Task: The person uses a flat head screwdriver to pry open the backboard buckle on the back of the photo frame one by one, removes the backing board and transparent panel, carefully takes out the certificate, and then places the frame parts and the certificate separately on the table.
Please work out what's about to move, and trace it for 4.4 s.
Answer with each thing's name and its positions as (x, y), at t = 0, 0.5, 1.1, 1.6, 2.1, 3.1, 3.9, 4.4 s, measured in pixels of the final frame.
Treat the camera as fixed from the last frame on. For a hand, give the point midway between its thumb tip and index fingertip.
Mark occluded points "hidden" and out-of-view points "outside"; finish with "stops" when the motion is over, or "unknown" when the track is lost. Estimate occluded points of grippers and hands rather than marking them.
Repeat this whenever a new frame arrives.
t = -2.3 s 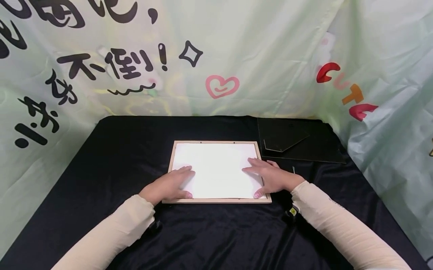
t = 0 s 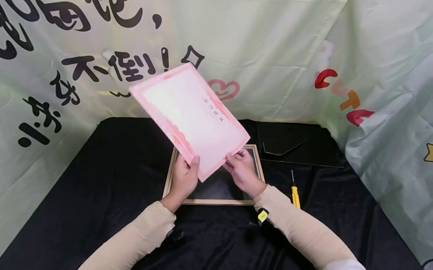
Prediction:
pink-bordered certificate: (191, 121) (207, 140) (213, 157) (214, 162) (215, 149) (213, 123) (213, 137) (213, 137)
left hand: (198, 150) (171, 143) (179, 162) (176, 167) (175, 161) (179, 140) (175, 151) (177, 148)
right hand: (233, 152) (251, 139) (254, 150) (255, 155) (259, 145) (251, 133) (257, 145) (257, 144)

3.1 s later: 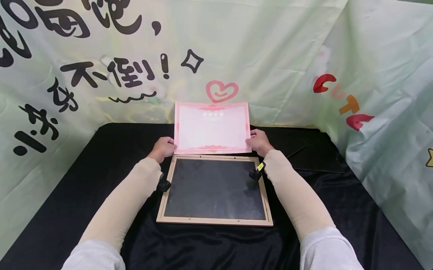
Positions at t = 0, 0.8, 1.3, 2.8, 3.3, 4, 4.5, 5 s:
pink-bordered certificate: (212, 128) (212, 142) stops
left hand: (178, 146) (175, 156) (176, 154) (172, 193) (171, 186) (172, 179) (176, 185) (173, 180)
right hand: (250, 138) (257, 150) (257, 149) (263, 181) (261, 175) (261, 174) (261, 171) (263, 171)

